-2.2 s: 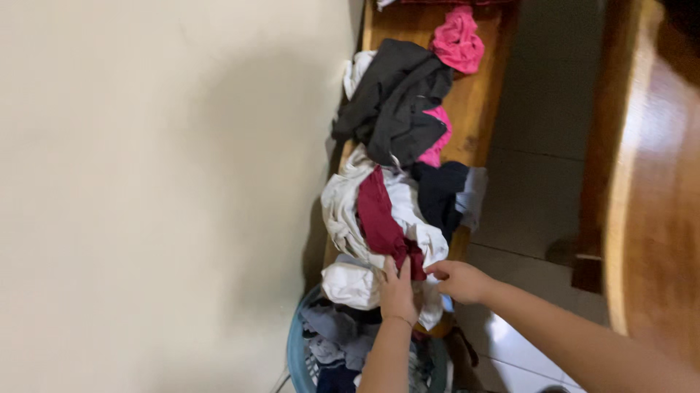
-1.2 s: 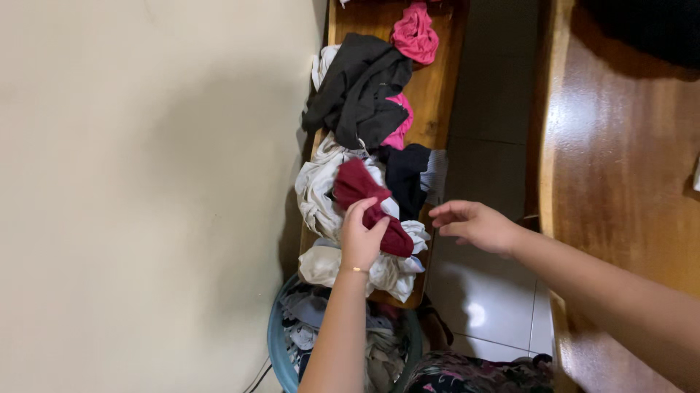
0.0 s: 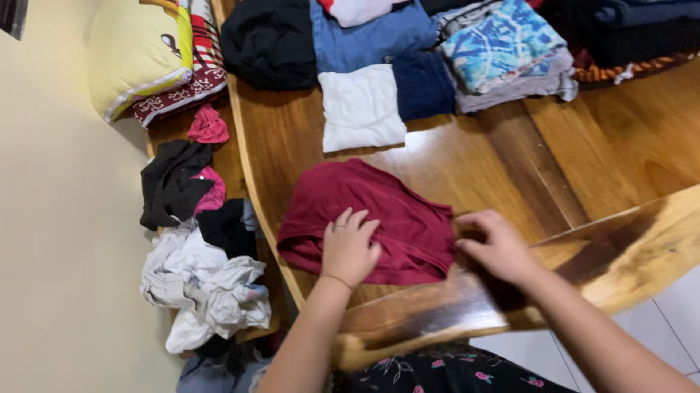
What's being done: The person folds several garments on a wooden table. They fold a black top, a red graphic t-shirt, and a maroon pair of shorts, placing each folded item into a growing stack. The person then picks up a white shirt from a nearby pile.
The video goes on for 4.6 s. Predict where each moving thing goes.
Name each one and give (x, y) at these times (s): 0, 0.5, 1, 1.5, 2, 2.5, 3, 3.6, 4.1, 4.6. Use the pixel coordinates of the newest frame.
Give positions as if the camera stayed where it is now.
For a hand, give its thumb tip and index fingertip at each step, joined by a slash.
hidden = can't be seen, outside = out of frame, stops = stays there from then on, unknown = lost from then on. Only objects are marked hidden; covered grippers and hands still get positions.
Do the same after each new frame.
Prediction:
maroon underwear shorts: (366, 213) (390, 232) (415, 242) (423, 236) (434, 246) (426, 223) (433, 244) (439, 237) (430, 231) (416, 232)
left hand: (378, 243)/(376, 220) (414, 256)/(409, 247) (365, 246)/(366, 241) (337, 200)/(364, 198) (351, 251)/(366, 245) (364, 270)/(338, 267) (337, 210)/(335, 212) (341, 204)/(333, 206) (340, 218)/(335, 215) (320, 260)/(329, 258)
right hand: (460, 242)/(460, 220) (432, 247)/(426, 235) (484, 197)/(458, 194) (518, 219)/(490, 214) (522, 216)/(505, 223) (515, 228)/(513, 223) (524, 216)/(533, 217) (551, 198)/(563, 197) (500, 155)/(505, 132) (434, 268)/(424, 219)

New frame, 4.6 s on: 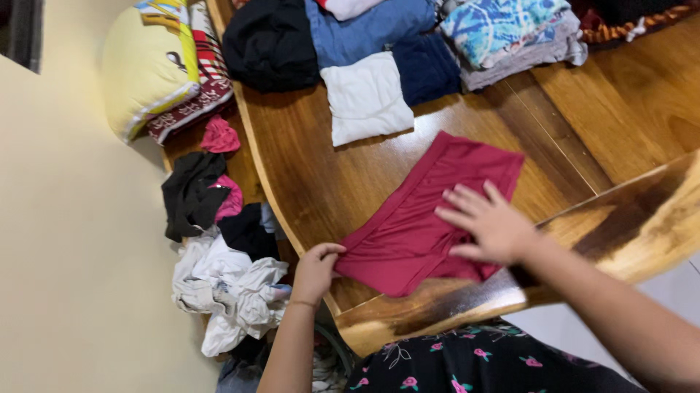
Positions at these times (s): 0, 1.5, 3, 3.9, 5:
maroon underwear shorts: (429, 218) (471, 211) (463, 200) (464, 189) (456, 208)
left hand: (335, 254)/(344, 251) (399, 271)/(409, 263) (432, 252)/(431, 215) (428, 227)/(420, 196) (433, 239)/(437, 220)
right hand: (449, 251)/(434, 203) (486, 292)/(481, 285) (497, 209)/(497, 202) (451, 234)/(447, 197) (459, 172)/(460, 140)

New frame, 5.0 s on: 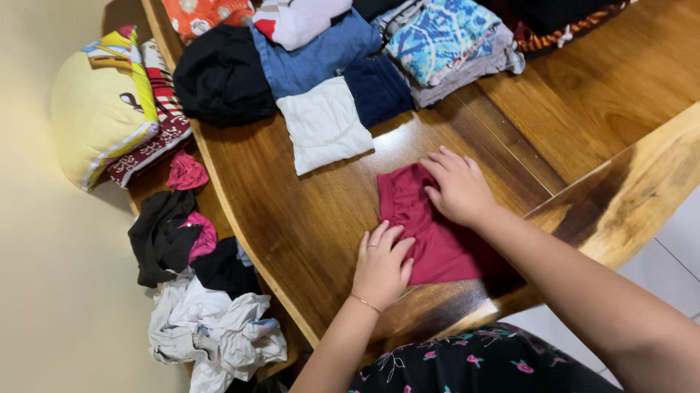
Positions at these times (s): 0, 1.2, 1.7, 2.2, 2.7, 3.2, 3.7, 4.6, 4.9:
maroon underwear shorts: (429, 227) (460, 247) (458, 247) (445, 247) (411, 245) (422, 245) (433, 244) (420, 247) (413, 247)
left hand: (410, 261)/(411, 242) (417, 264)/(418, 230) (411, 273)/(393, 229) (405, 259)/(387, 252) (375, 253)/(363, 238) (398, 248)/(381, 221) (420, 266)/(422, 242) (411, 258)/(418, 242) (414, 251)/(414, 244)
right hand: (427, 191)/(424, 160) (450, 301)/(445, 280) (428, 278)/(423, 235) (437, 277)/(428, 245) (428, 273)/(412, 245) (453, 242)/(451, 220) (484, 281)/(458, 236) (432, 260)/(425, 252) (417, 261)/(428, 250)

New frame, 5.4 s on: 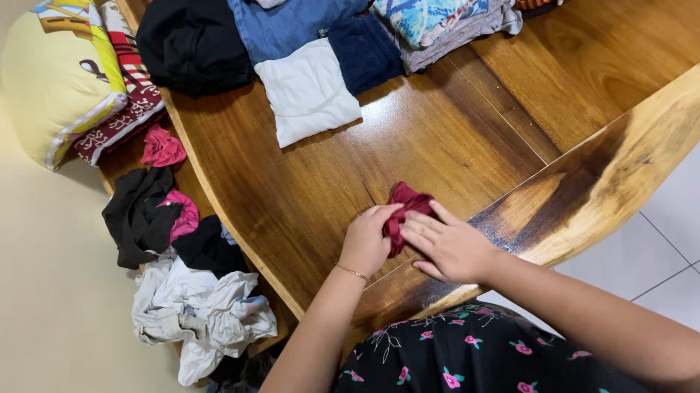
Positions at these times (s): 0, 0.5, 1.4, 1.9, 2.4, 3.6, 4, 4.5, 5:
maroon underwear shorts: (405, 215) (400, 213) (406, 201) (402, 202) (386, 204) (385, 196) (386, 197) (385, 200) (395, 197)
left hand: (392, 229)/(400, 207) (377, 204)/(376, 207) (405, 224)/(407, 218) (394, 236)/(397, 225) (410, 240)/(413, 218) (372, 219)/(364, 202) (375, 214)/(370, 195) (374, 227)/(368, 221) (393, 227)/(385, 225)
right hand: (416, 265)/(405, 228) (411, 264)/(399, 226) (407, 249)/(411, 235) (415, 226)/(419, 219) (413, 213)/(403, 196) (407, 223)/(397, 200) (403, 212)/(397, 200) (409, 208)/(403, 202) (417, 220)/(417, 216)

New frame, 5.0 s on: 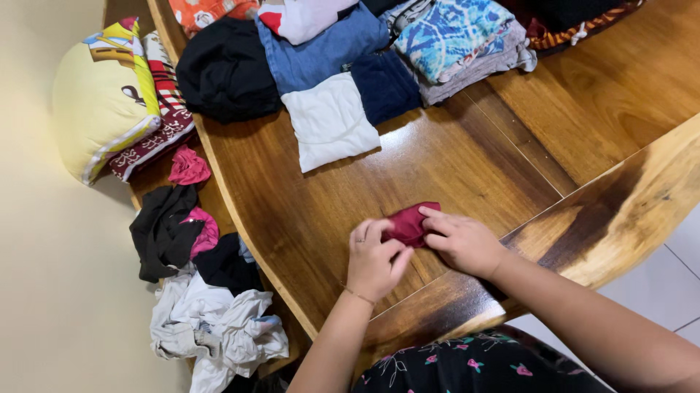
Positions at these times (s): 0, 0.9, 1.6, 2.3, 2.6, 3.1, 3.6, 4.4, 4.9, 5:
maroon underwear shorts: (410, 224) (408, 212) (489, 210) outside outside outside outside stops
left hand: (408, 253)/(400, 251) (404, 230)/(402, 213) (460, 211)/(463, 205) outside (699, 77)/(693, 69) outside outside (468, 292)/(458, 284) outside (337, 391)/(331, 381)
right hand: (431, 247)/(432, 243) (436, 205)/(425, 208) (499, 216)/(502, 205) outside outside outside outside (524, 192)/(515, 191) (379, 280)/(371, 279) (352, 269)/(346, 269)

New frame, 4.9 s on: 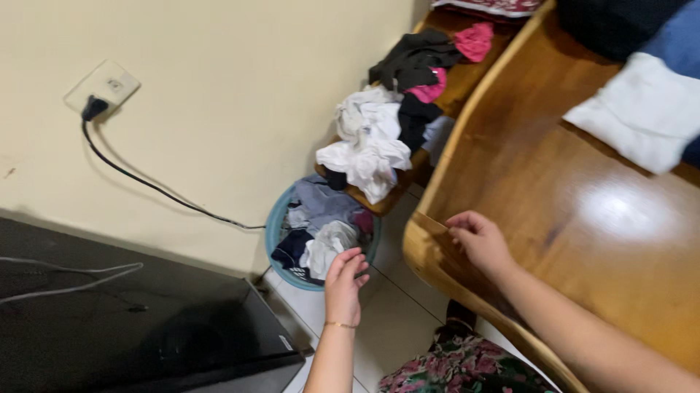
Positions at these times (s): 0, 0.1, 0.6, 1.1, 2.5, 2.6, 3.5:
white shirt with pastel print: (370, 164) (370, 164) (370, 164) (372, 164) (477, 153) (499, 173) (589, 291)
left hand: (356, 259)/(358, 251) (355, 238)/(358, 232) (371, 184)/(372, 185) (371, 191)/(370, 188) (396, 146)/(404, 143) (408, 138)/(419, 135) (523, 256)/(564, 241)
right hand: (452, 230)/(449, 224) (447, 204)/(443, 200) (416, 167)/(409, 155) (390, 177)/(386, 168) (528, 186)/(533, 172) (598, 227)/(598, 210) (553, 348)/(587, 337)

